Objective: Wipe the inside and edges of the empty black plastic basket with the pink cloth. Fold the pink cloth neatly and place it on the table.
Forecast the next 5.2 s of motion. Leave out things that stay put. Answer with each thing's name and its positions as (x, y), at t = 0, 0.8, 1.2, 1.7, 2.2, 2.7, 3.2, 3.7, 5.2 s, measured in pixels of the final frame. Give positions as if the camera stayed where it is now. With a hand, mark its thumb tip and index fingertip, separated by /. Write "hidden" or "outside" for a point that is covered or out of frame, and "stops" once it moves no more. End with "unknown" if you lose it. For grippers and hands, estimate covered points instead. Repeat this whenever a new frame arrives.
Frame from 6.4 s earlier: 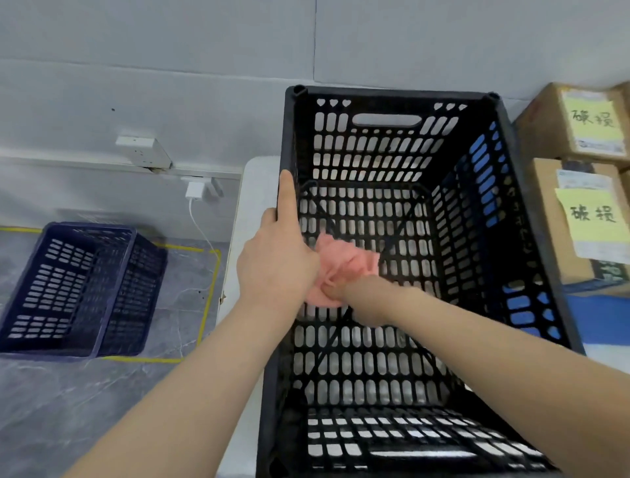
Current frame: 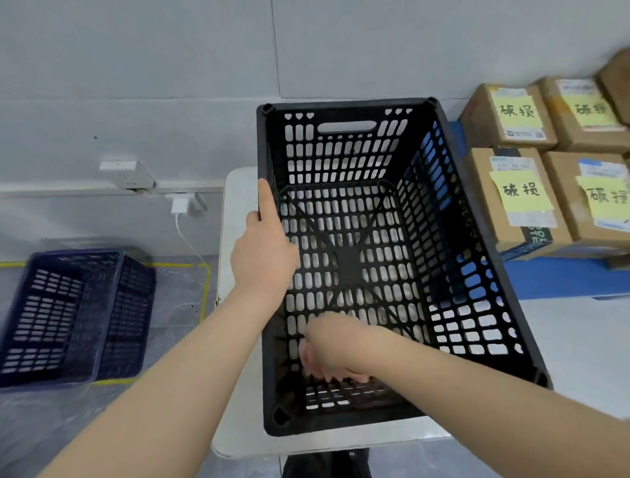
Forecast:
pink cloth: (325, 369) (427, 208) (605, 254) outside (556, 352) (510, 375) (506, 374) (519, 379) (522, 379)
black plastic basket: (369, 264) (342, 240) stops
left hand: (273, 240)/(256, 177) (429, 135)/(373, 113) outside/(603, 210) (599, 373)/(585, 376) (492, 385)/(498, 379) (447, 403)/(444, 409) (436, 405)/(432, 400) (438, 402)/(443, 407) (450, 414)/(448, 397)
right hand: (314, 363)/(316, 363) (477, 205)/(449, 179) outside/(601, 196) outside (600, 388)/(585, 372) (583, 367)/(583, 356) (585, 369)/(577, 369) (591, 381)/(602, 382) (593, 387)/(589, 371)

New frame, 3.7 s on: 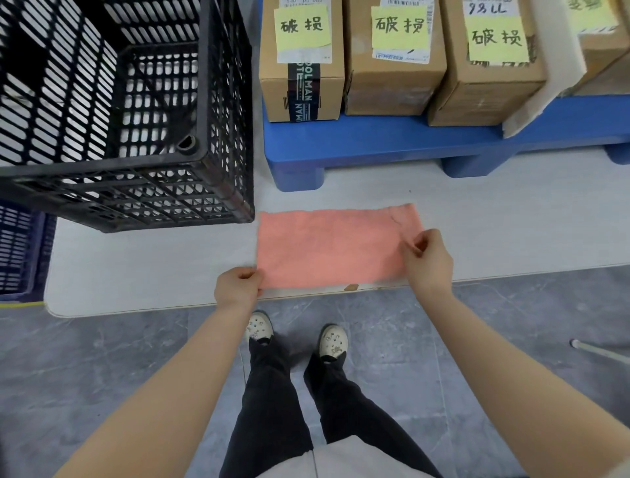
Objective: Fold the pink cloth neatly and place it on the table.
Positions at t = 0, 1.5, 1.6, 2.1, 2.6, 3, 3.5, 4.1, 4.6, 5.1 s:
pink cloth: (337, 247) (343, 248) (344, 248) (343, 248) (306, 248) (307, 236) (303, 247) (305, 247) (301, 250) (301, 244)
left hand: (260, 271)/(262, 274) (258, 276)/(265, 264) (261, 286)/(260, 265) (332, 298)/(330, 260) (297, 243)/(304, 238) (285, 237)/(290, 254) (268, 251)/(260, 246) (278, 252)/(285, 231) (274, 267)/(277, 216) (284, 283)/(287, 250)
right hand: (408, 247)/(415, 246) (414, 255)/(423, 244) (415, 249)/(428, 246) (413, 245)/(419, 247) (334, 224)/(337, 207) (279, 260)/(282, 250) (340, 251)/(334, 231) (331, 248)/(321, 214) (333, 247)/(323, 217) (328, 262)/(321, 233)

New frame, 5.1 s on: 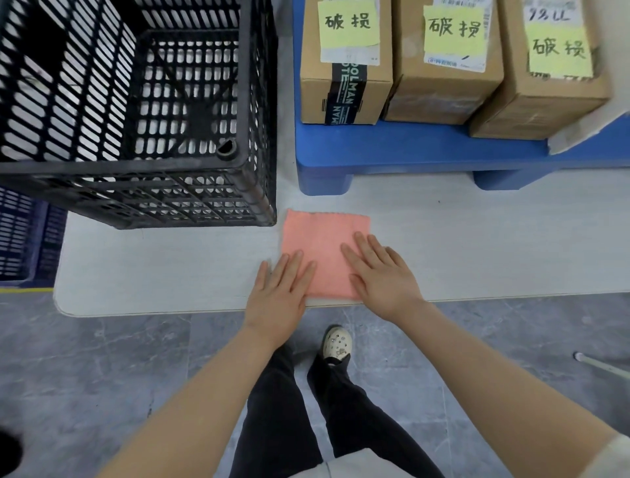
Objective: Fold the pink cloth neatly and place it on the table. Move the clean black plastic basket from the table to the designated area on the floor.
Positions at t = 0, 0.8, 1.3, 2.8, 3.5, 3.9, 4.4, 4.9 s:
pink cloth: (325, 252) (340, 232) (341, 235) (299, 233) (299, 233) (299, 233) hidden hidden
black plastic basket: (150, 99) (150, 99) (150, 99) (150, 78) (99, 101) outside outside outside
left hand: (306, 292)/(311, 258) (321, 266)/(331, 232) (317, 278)/(328, 243) (11, 114)/outside outside outside outside outside
right hand: (352, 272)/(346, 241) (371, 243)/(363, 213) (369, 262)/(361, 226) (248, 97)/(237, 25) (198, 112)/(183, 52) outside outside outside

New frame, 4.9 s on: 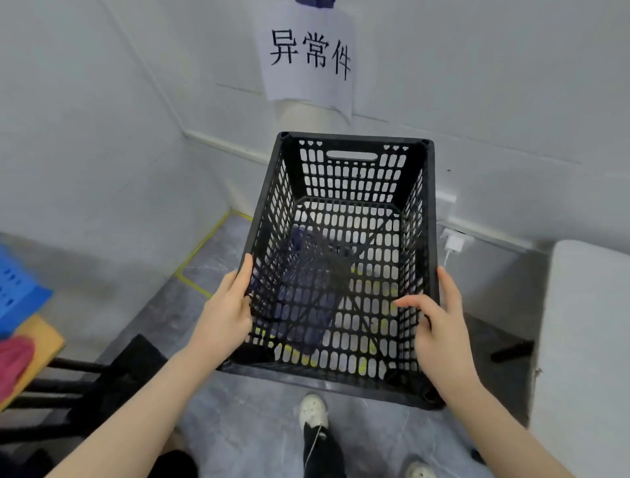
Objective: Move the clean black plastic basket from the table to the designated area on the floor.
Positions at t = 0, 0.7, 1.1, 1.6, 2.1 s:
black plastic basket: (340, 271) (292, 254) (294, 256) (294, 260) (289, 265)
left hand: (243, 300)/(247, 253) (233, 263)/(238, 234) (239, 261)/(247, 236) (237, 266)/(248, 242) (232, 269)/(242, 241)
right hand: (422, 324)/(395, 310) (323, 284)/(307, 271) (318, 285)/(306, 267) (305, 289)/(299, 270) (295, 296)/(294, 281)

